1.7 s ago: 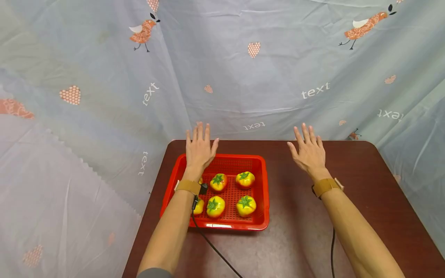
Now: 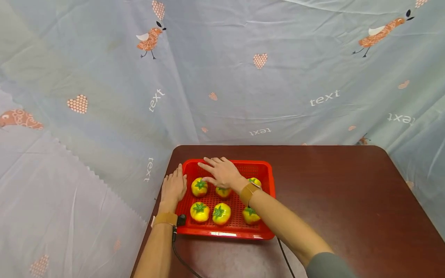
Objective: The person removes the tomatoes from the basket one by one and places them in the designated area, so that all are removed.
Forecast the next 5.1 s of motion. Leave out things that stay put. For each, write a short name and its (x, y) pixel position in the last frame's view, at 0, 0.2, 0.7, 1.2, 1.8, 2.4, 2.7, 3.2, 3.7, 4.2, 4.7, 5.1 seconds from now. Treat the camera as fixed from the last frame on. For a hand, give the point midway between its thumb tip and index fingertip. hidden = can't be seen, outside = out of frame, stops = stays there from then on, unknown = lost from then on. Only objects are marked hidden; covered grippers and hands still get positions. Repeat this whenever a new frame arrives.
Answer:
yellow-red tomato with green top: (200, 187) (200, 187) (199, 187) (199, 186) (204, 179) (240, 147) (274, 143) (287, 158) (284, 174) stops
right hand: (192, 171) (189, 178) (190, 184) (191, 183) (195, 177) (233, 145) (265, 141) (280, 156) (276, 171) (277, 172) (273, 163) (255, 149)

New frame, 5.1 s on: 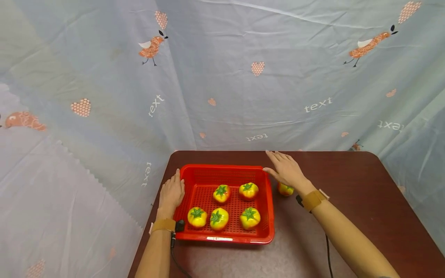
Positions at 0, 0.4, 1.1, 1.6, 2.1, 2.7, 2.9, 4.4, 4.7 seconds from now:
yellow-red tomato with green top: (197, 217) (197, 217) (197, 217) (197, 217) (193, 221) (194, 222) (195, 217) (293, 182) (291, 197)
right hand: (255, 161) (223, 164) (186, 201) (179, 215) (178, 222) (179, 222) (181, 217) (279, 179) (276, 195)

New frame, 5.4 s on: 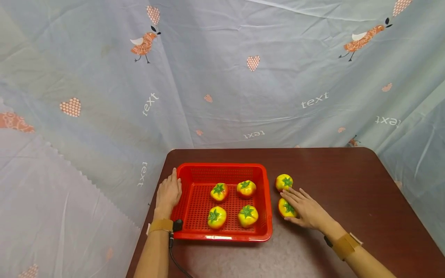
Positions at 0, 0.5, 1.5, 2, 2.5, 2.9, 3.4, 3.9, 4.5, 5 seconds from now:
yellow-red tomato with green top: (217, 217) (217, 217) (217, 217) (217, 217) (217, 217) (217, 217) (214, 219) (214, 219) (219, 196) (261, 172)
right hand: (273, 205) (275, 206) (273, 176) (238, 177) (209, 208) (200, 220) (203, 223) (202, 222) (210, 201) (249, 177)

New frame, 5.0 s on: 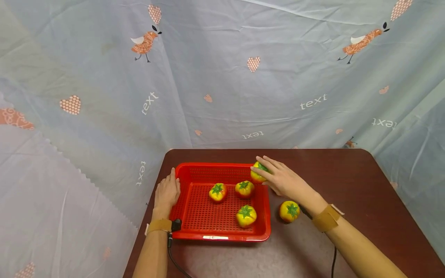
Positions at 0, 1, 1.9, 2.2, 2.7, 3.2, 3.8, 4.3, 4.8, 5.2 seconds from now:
yellow-red tomato with green top: (260, 172) (294, 228) (295, 236) (294, 238) stops
right hand: (248, 177) (280, 229) (280, 234) (279, 237) (277, 240) (278, 240) (278, 239) (268, 190) (229, 166) (209, 186)

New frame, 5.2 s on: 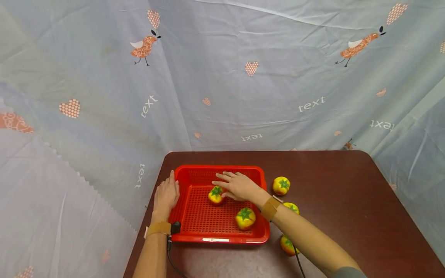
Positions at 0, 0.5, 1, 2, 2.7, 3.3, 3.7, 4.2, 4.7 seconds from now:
yellow-red tomato with green top: (216, 195) (216, 195) (216, 194) (241, 156) (296, 160) (304, 183) (303, 189) stops
right hand: (208, 188) (207, 194) (207, 193) (232, 157) (287, 161) (294, 183) (293, 188) stops

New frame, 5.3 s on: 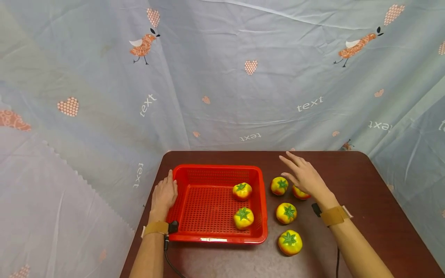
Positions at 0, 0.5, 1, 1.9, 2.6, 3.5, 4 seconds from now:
yellow-red tomato with green top: (242, 191) (242, 191) (242, 191) (240, 192) (245, 176) (308, 174) (314, 205)
right hand: (273, 167) (234, 187) (228, 209) (227, 191) (234, 176) (298, 176) (303, 205)

